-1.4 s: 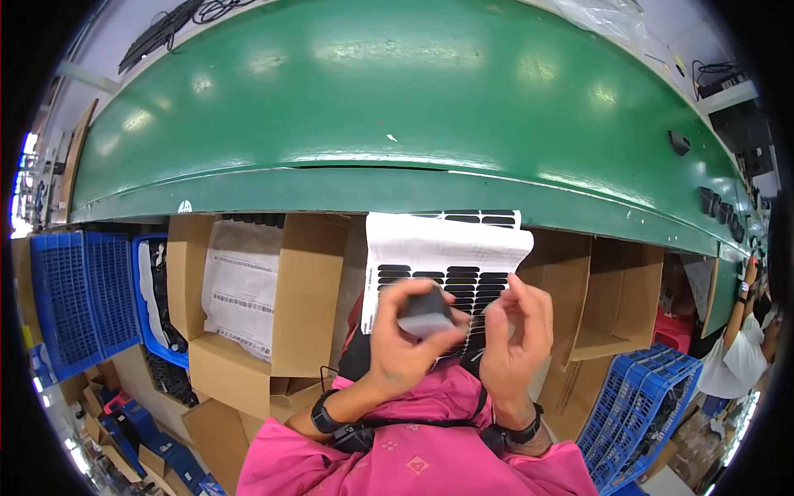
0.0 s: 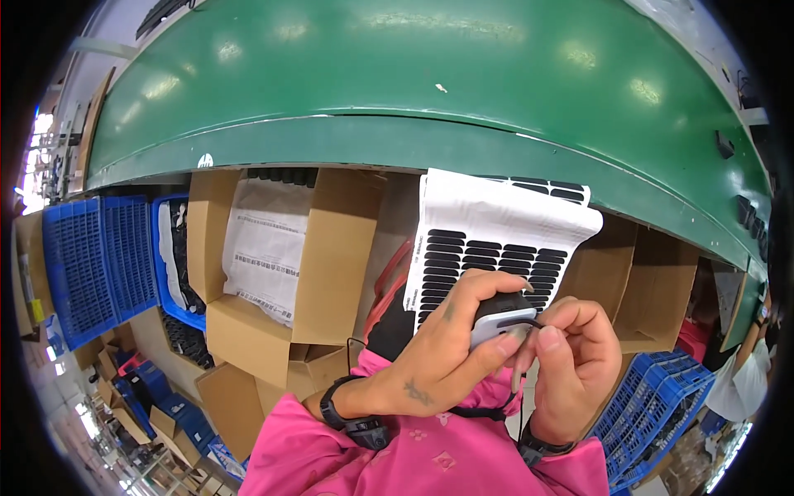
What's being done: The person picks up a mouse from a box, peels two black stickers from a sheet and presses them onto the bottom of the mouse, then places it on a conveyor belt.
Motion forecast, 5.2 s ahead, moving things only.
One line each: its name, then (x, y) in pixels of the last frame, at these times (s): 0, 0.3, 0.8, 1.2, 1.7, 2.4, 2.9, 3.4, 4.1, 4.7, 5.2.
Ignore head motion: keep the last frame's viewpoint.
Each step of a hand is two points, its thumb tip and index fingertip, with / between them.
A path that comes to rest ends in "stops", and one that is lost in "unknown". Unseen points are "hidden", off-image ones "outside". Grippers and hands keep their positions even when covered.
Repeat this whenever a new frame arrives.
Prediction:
black mouse with gray base: (502, 319) (500, 310) (507, 312) (508, 311) (505, 309) (498, 309) (475, 308) (479, 305) (490, 295) (486, 299) (475, 335)
black oblong sticker: (519, 322) (540, 356) (517, 325) (515, 321) (512, 318) (506, 313) (475, 284) (476, 283) (483, 289) (489, 295) (485, 305)
left hand: (507, 340)/(512, 277) (510, 332)/(509, 277) (513, 333)/(517, 275) (512, 332)/(513, 273) (511, 328)/(511, 272) (502, 328)/(500, 270) (489, 312)/(489, 268) (488, 312)/(485, 262) (487, 311)/(485, 254) (488, 314)/(483, 250) (461, 296)/(503, 287)
right hand: (549, 328)/(550, 331) (563, 346)/(563, 347) (549, 325)/(547, 320) (548, 322)/(545, 314) (541, 320)/(541, 311) (528, 312)/(530, 304) (535, 302)/(528, 307) (480, 339)/(487, 323) (498, 309)/(517, 280) (492, 317)/(517, 286) (513, 329)/(517, 294)

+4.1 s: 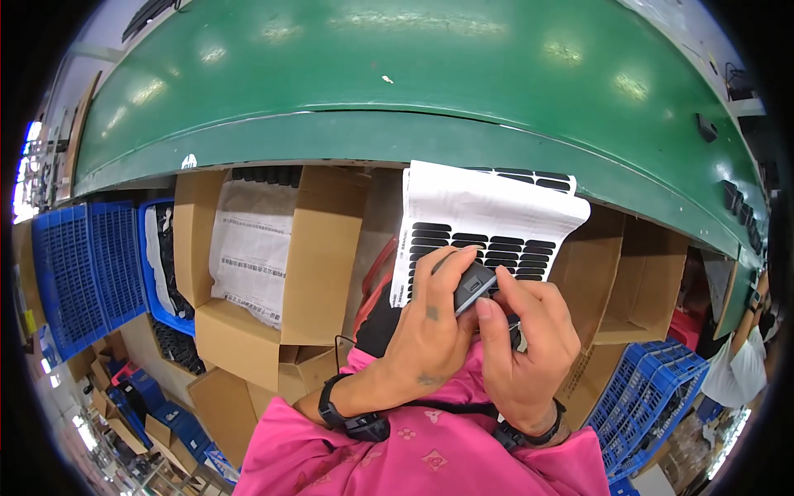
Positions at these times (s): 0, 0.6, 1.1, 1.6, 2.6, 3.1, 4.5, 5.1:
black mouse with gray base: (475, 288) (471, 292) (462, 329) (469, 337) (470, 296) (471, 306) (483, 303) (487, 332)
black oblong sticker: (468, 283) (475, 288) (470, 298) (483, 310) hidden hidden (493, 304) (497, 313)
left hand: (473, 304)/(468, 247) (475, 308)/(467, 242) (445, 290)/(489, 280) (451, 298)/(495, 283) (475, 318)/(489, 269) (472, 327)/(499, 295) (480, 325)/(486, 258) (469, 316)/(497, 280)
right hand: (484, 302)/(502, 272) (479, 310)/(503, 278) (500, 321)/(502, 285) (507, 323)/(503, 298) (511, 304)/(514, 291) (511, 313)/(502, 320) (504, 310)/(519, 306) (514, 320)/(525, 322)

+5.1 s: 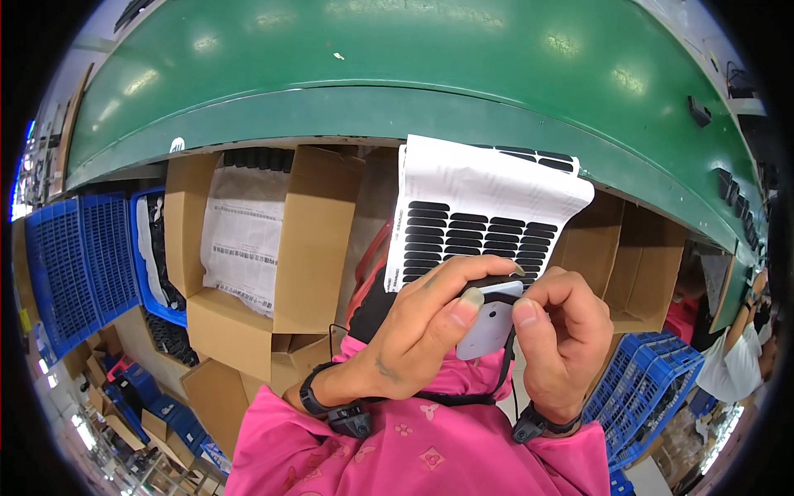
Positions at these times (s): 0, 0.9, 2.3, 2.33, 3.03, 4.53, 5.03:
black mouse with gray base: (489, 317) (465, 297) hidden hidden (482, 309) (476, 302) (469, 308)
black oblong sticker: (499, 298) (506, 293) (500, 300) (500, 300) (495, 299) (487, 305) (475, 292)
left hand: (471, 300)/(499, 264) (443, 269)/(478, 248) unknown

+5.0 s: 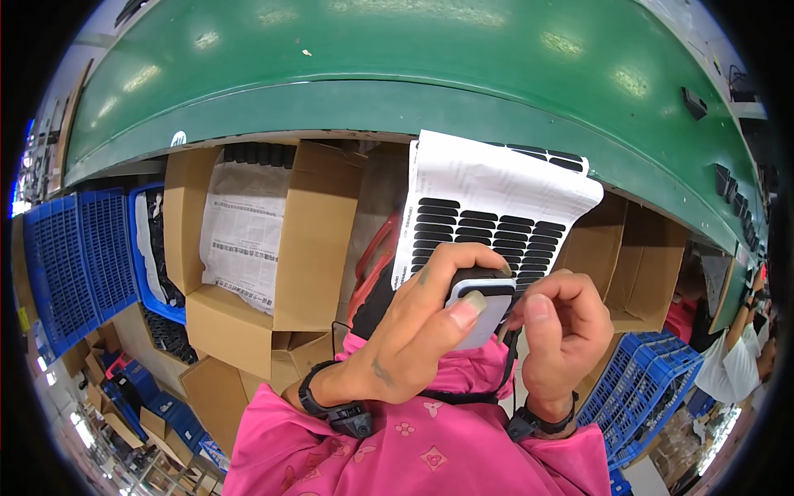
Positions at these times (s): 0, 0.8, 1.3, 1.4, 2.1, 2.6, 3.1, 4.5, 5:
black mouse with gray base: (481, 306) (478, 283) (474, 300) (467, 288) (372, 236) (399, 239) (402, 240) (485, 294) (485, 294)
black oblong sticker: (488, 290) (461, 281) (459, 318) (458, 325) hidden hidden hidden hidden hidden
left hand: (470, 307)/(490, 260) (468, 307)/(463, 218) (472, 341)/(488, 239) (465, 338)/(475, 221) (390, 265)/(367, 184) (409, 275)/(391, 191) (417, 268)/(385, 198) (485, 321)/(491, 246) (482, 321)/(488, 248)
right hand: (536, 295)/(534, 299) (490, 302)/(492, 301) (636, 170)/(630, 174) (634, 161)/(631, 163) (471, 250)/(488, 207) (451, 231)/(459, 212) (481, 252)/(493, 250) (528, 286)/(534, 285) (524, 287)/(533, 284)

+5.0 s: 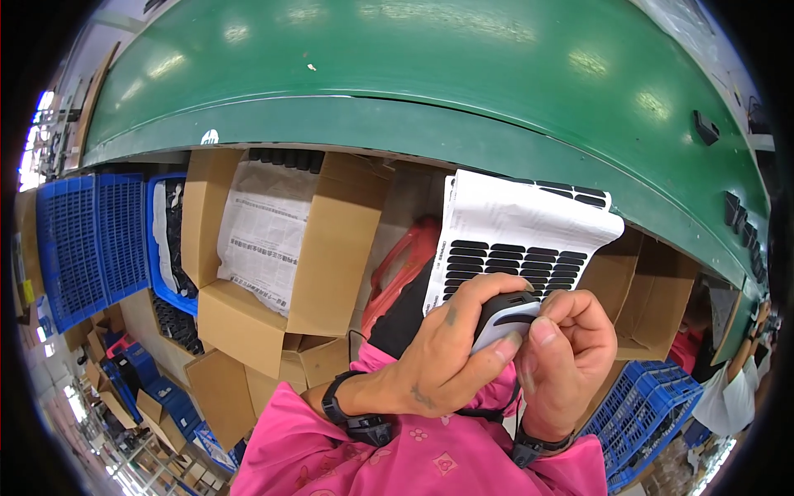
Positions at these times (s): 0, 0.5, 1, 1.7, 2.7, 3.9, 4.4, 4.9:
black mouse with gray base: (506, 320) (495, 318) (485, 316) (293, 212) (335, 195) hidden hidden hidden
black mouse with gray base: (705, 128) (705, 128) (705, 128) (705, 128) (705, 128) (708, 125) (693, 196) (581, 310)
white sheet of black stickers: (521, 248) (521, 248) (521, 248) (521, 248) (521, 248) (521, 248) (506, 262) (495, 249)
black oblong sticker: (515, 319) (510, 319) (494, 294) hidden hidden hidden hidden hidden
right hand: (543, 317)/(552, 314) (535, 312)/(546, 309) (566, 289)/(565, 276) (670, 207)/(646, 203) (657, 208)/(641, 210) (696, 124)/(716, 106) (705, 190)/(697, 176) (603, 312)/(572, 257)

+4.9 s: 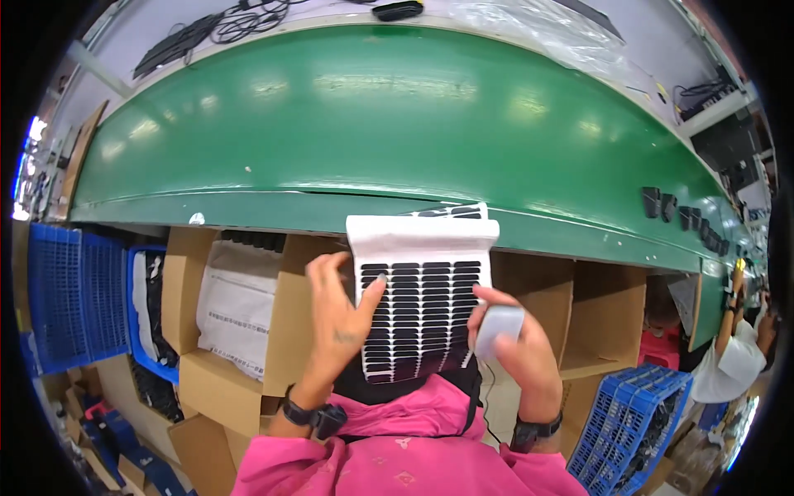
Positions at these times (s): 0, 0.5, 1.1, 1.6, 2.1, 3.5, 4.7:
black mouse with gray base: (499, 331) (424, 343) (425, 307) (421, 320) (427, 335) (423, 336) (405, 333)
white sheet of black stickers: (421, 298) (427, 278) stops
black oblong sticker: hidden hidden hidden (433, 330) (439, 334) (432, 336) (403, 321)
left hand: (374, 283)/(344, 255) (437, 355)/(440, 301) (439, 314)/(431, 278) (428, 327)/(428, 293) (434, 350)/(435, 307) (432, 353)/(427, 306) (405, 339)/(401, 298)
right hand: (512, 326)/(483, 290) (440, 362)/(450, 317) (496, 276)/(503, 267) (456, 325)/(461, 328) (459, 331)/(462, 329) (449, 332)/(455, 330) (418, 356)/(423, 327)

